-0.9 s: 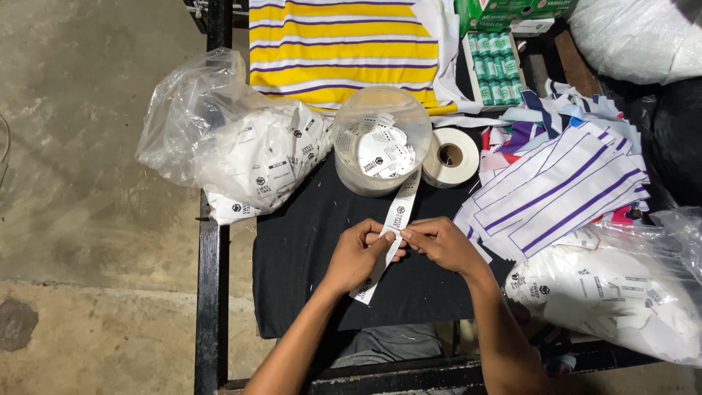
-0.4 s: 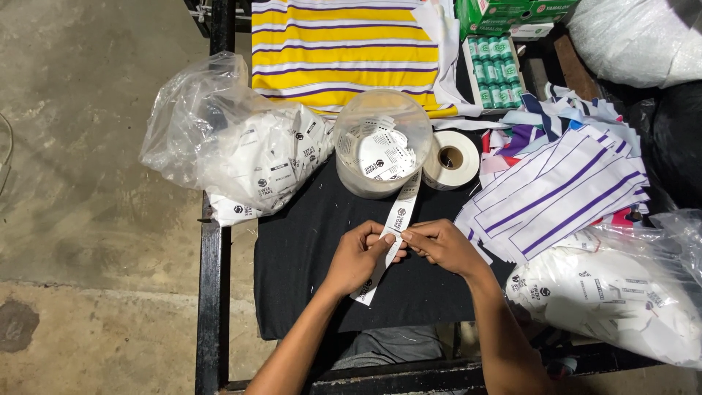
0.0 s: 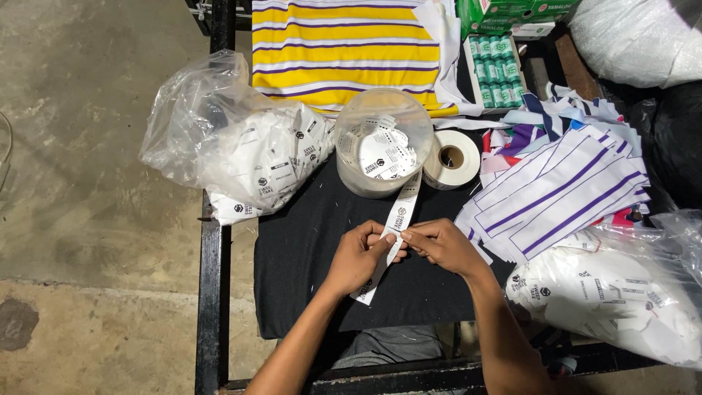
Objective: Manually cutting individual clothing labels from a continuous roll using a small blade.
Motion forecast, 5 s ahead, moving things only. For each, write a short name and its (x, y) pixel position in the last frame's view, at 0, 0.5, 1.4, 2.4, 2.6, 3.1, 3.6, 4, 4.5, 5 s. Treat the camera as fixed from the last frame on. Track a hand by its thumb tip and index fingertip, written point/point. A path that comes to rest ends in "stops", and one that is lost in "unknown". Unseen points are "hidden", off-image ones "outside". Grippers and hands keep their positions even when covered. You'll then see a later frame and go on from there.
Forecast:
white printed label ribbon: (398, 219) (401, 220) (397, 208) (395, 211) (396, 210) (395, 211) (395, 208) (400, 204) (410, 201) (400, 217)
single white clothing label: hidden hidden (379, 250) (380, 232) (381, 231) (386, 216) (365, 219) (406, 109) (398, 131) (391, 151)
small dark thread snips: hidden hidden (405, 234) (412, 241) (413, 244) (422, 240) (398, 244) (397, 236) (398, 231) (416, 240)
left hand: (393, 237)/(395, 238) (397, 238)/(399, 239) (367, 220)/(370, 212) (344, 213)/(352, 232) (370, 230)/(371, 225) (374, 231)/(369, 222) (346, 200)/(351, 190) (398, 98)/(410, 88) (388, 141)/(396, 127) (370, 229)/(378, 238)
right hand: (404, 234)/(409, 257) (404, 234)/(413, 258) (381, 245)/(384, 246) (389, 240)/(390, 239) (386, 241)/(387, 240) (399, 228)/(399, 229) (381, 244)/(377, 241) (387, 238)/(383, 214) (388, 235)/(392, 223) (397, 237)/(387, 232)

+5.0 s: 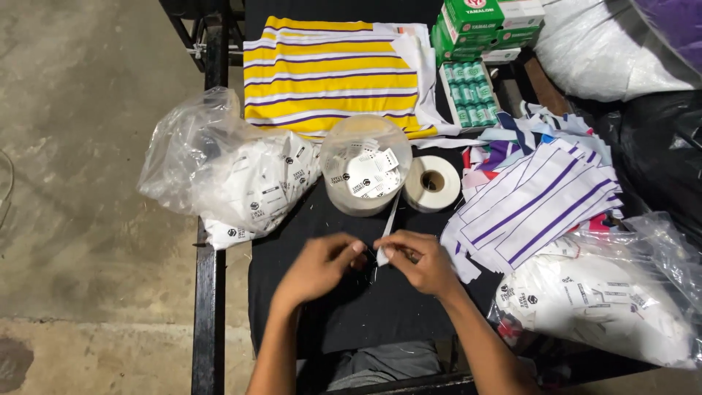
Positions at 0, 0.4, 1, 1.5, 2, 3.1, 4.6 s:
white printed label ribbon: (387, 233) (375, 236) (384, 245) (381, 246) (366, 245) (373, 241) (376, 241)
left hand: (358, 245)/(367, 254) (372, 250)/(365, 260) (379, 283)/(374, 265) (372, 281)/(377, 262) (371, 263)/(372, 244) (373, 269)/(378, 251) (378, 269)/(380, 251)
right hand: (386, 252)/(375, 247) (393, 273)/(382, 276) (427, 215)/(427, 209) (398, 251)/(400, 258) (392, 256)/(381, 254) (388, 263)/(373, 259) (386, 264)/(382, 274)

